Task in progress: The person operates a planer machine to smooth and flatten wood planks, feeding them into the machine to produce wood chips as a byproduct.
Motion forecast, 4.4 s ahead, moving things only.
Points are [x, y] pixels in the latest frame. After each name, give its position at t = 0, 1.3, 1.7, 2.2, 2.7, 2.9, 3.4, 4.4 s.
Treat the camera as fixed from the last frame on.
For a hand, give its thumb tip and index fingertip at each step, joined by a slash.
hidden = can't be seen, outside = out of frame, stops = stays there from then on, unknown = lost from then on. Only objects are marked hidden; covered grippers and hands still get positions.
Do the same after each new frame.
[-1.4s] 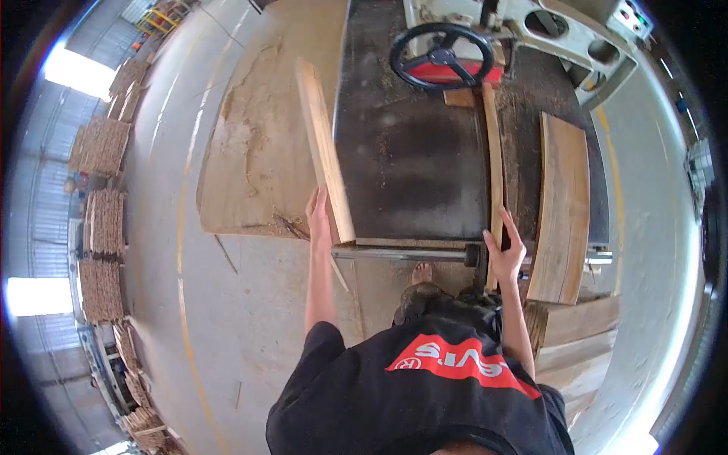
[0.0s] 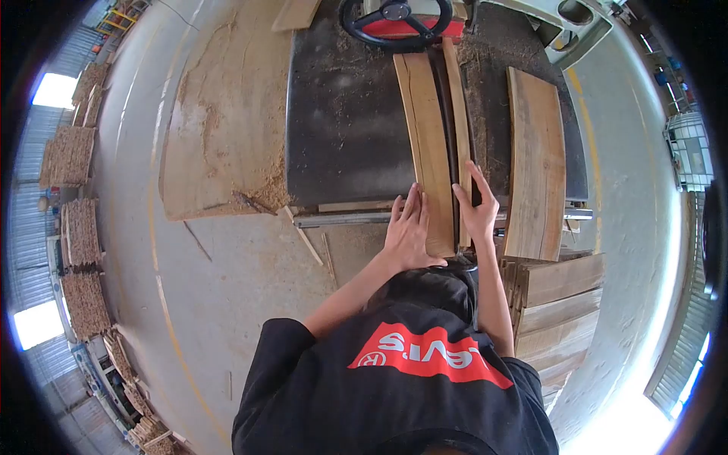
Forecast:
wood plank with dark crack: [424, 151] [421, 73] [416, 61] hidden hidden hidden hidden hidden
wide light wood plank: [296, 14] [296, 14] [296, 14] [296, 14] outside outside [310, 48] [306, 171]
long narrow wood strip: [461, 136] [461, 136] [461, 136] [461, 136] [461, 136] [461, 136] [455, 122] [463, 129]
left hand: [444, 262]/[423, 193] [441, 135]/[402, 80] [439, 122]/[417, 104] [353, 101]/[353, 102] [310, 43]/[272, 32] [307, 46]/[276, 38] [332, 120]/[291, 111] [296, 239]/[332, 202]

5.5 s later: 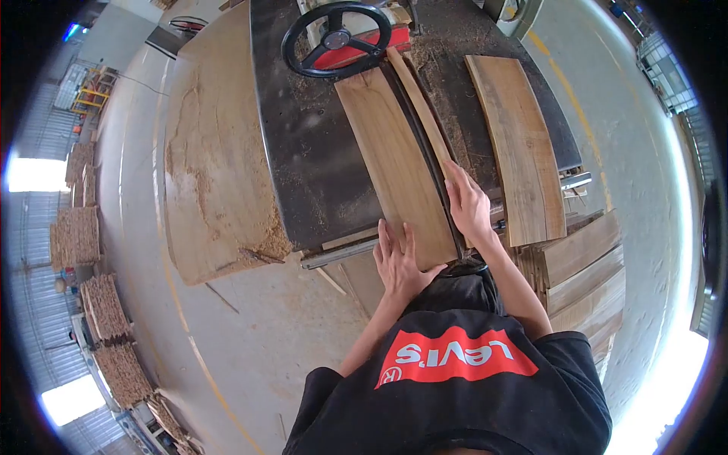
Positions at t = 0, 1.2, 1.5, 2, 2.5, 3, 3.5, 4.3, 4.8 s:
wide light wood plank: [395, 163] [386, 117] [396, 123] [390, 112] [404, 87] [404, 87] hidden hidden hidden
long narrow wood strip: [432, 134] [426, 118] [422, 120] [426, 129] [429, 144] stops
wide brown knotted plank: [520, 146] [520, 146] [520, 146] [520, 146] [520, 146] [523, 154] [559, 192] [527, 249] [444, 255]
left hand: [443, 267]/[408, 221] [414, 181]/[380, 142] [413, 179]/[381, 142] [416, 167]/[382, 138] [472, 291]/[467, 270] [555, 302]/[561, 298] [531, 195]/[524, 186] [503, 247]/[516, 220] [414, 255]/[392, 254]
right hand: [450, 182]/[449, 163] [448, 185]/[449, 161] [444, 195]/[444, 162] [446, 206]/[450, 160] [450, 207]/[458, 165] [560, 221]/[559, 211] [585, 291]/[603, 271] [528, 353]/[550, 343] [481, 316]/[483, 293]

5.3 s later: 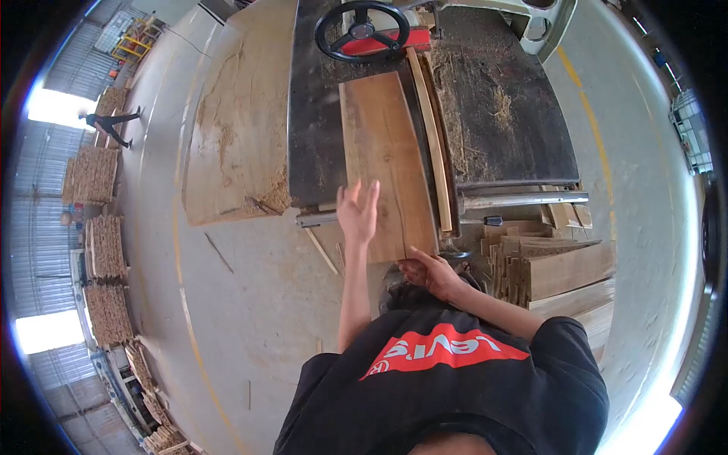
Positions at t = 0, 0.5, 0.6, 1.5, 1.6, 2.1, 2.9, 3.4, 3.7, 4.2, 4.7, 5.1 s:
wide brown knotted plank: [386, 165] [386, 126] [385, 118] [387, 78] [387, 78] [387, 78] hidden hidden hidden hidden hidden hidden
left hand: [377, 184]/[356, 181] [388, 149]/[361, 136] [389, 138]/[359, 124] [363, 165]/[331, 143] [362, 163]/[331, 144] [359, 161]/[332, 147] [357, 161]/[331, 149] [439, 324]/[434, 313] [514, 307]/[503, 302] [536, 334]/[521, 329] [536, 337]/[521, 335] [537, 335]/[525, 336]
right hand: [412, 250]/[407, 256] [405, 197]/[394, 214] [404, 182]/[394, 199] [393, 117]/[382, 126] [396, 132]/[383, 140] unknown

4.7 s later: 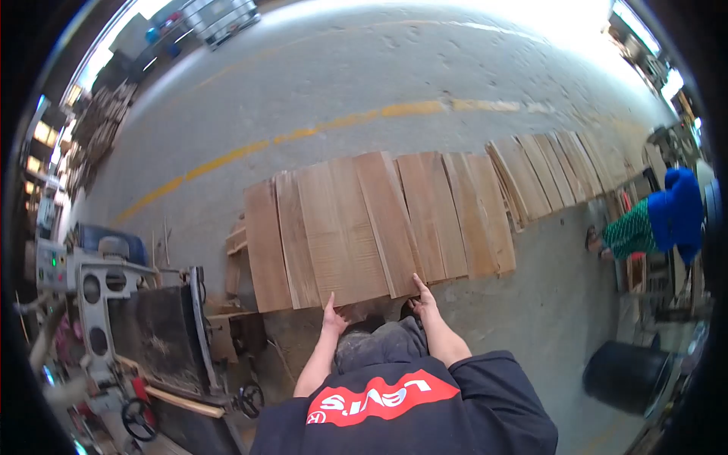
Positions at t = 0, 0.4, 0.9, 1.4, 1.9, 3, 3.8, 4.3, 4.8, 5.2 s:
bundle of wood planks: [388, 224] [389, 224] [392, 229] [396, 233] [402, 228] [398, 242] [403, 249] [410, 262] stops
reddish plank with pale edge: [388, 224] [390, 224] [394, 229] [396, 233] [401, 229] [403, 237] [410, 240] [421, 254] [415, 253] [414, 255]
left hand: [331, 291]/[344, 296] [327, 291]/[344, 292] [360, 297]/[367, 303] [387, 289]/[391, 292] [399, 283]/[397, 295] [407, 309]/[384, 320] [353, 311]/[365, 307] [371, 332]/[383, 328] [377, 335]/[385, 334] [365, 314]/[371, 314]
right hand: [414, 274]/[412, 280] [416, 279]/[418, 286] [423, 289]/[430, 294] [440, 277]/[444, 296] [427, 277]/[432, 285] [427, 295]/[429, 297] [433, 278]/[433, 283] [449, 287]/[446, 290] [440, 279]/[441, 284] [462, 260]/[441, 282]

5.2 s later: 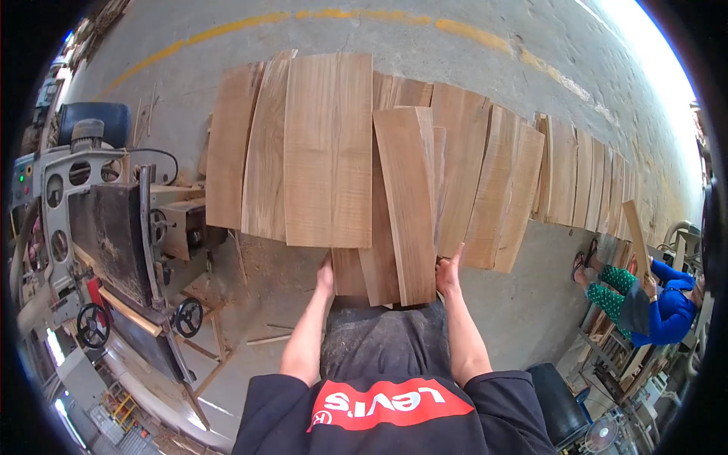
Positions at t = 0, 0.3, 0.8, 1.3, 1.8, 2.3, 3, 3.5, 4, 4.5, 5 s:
bundle of wood planks: [396, 210] [401, 214] [396, 229] [404, 250] [456, 252] [489, 268] [275, 207] [165, 241] [139, 234] [121, 248] [121, 248]
reddish plank with pale edge: [407, 206] [411, 210] [408, 221] [416, 238] [480, 265] [513, 295] [274, 225] [137, 249] [114, 238] [99, 268] [118, 357]
left hand: [327, 252]/[335, 251] [326, 254]/[334, 255] [359, 267]/[350, 252] [371, 280]/[347, 255] [425, 283]/[407, 251] [455, 300]/[441, 262] [272, 319]/[252, 297] [145, 307]/[152, 303] [106, 296]/[111, 308] [149, 361]/[148, 358] [169, 376]/[150, 380]
right hand: [458, 243]/[425, 249] [436, 250]/[420, 253] [444, 242]/[418, 247] [449, 249]/[433, 245] [500, 286]/[490, 270] [530, 308]/[520, 287] [341, 233]/[334, 220] [151, 229]/[164, 234] [104, 228]/[116, 204] [122, 279]/[101, 253] [123, 361]/[135, 360]

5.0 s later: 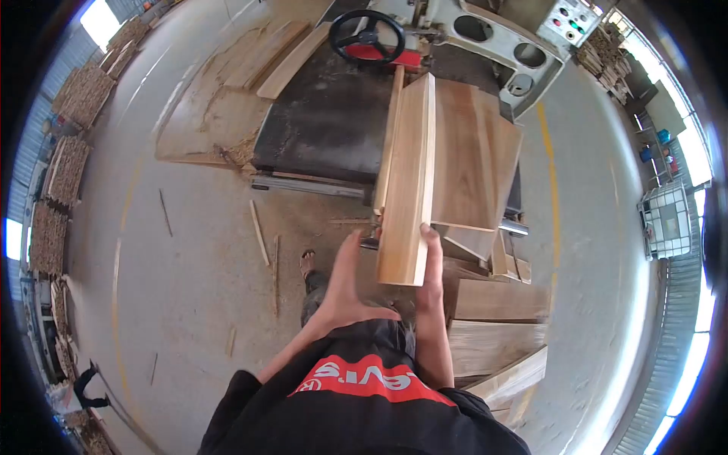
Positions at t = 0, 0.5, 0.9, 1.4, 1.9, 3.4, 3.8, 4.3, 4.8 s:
long narrow wood strip: [389, 136] [389, 136] [389, 136] [389, 136] [389, 136] [396, 134] [379, 150] [360, 128] [368, 123]
reddish plank with pale edge: [408, 179] [335, 147] [360, 129] [369, 100] [368, 82] hidden hidden hidden hidden
slim light wood plank: [292, 59] [292, 59] [292, 59] [292, 59] [299, 53] [301, 135] [311, 126] [324, 117] [336, 125]
left hand: [393, 306]/[358, 232] [327, 234]/[309, 173] [351, 206]/[347, 165] [337, 160]/[354, 120] [296, 81]/[283, 70] [287, 157]/[312, 166] [313, 187]/[294, 154] [335, 215]/[343, 171] [308, 205]/[320, 165]
right hand: [426, 224]/[394, 212] [338, 197]/[348, 200] [322, 181]/[342, 156] [348, 114]/[358, 111] [362, 89]/[362, 93] [380, 190]/[397, 181] [339, 190]/[361, 194] [347, 173]/[357, 153] [349, 169]/[359, 150]

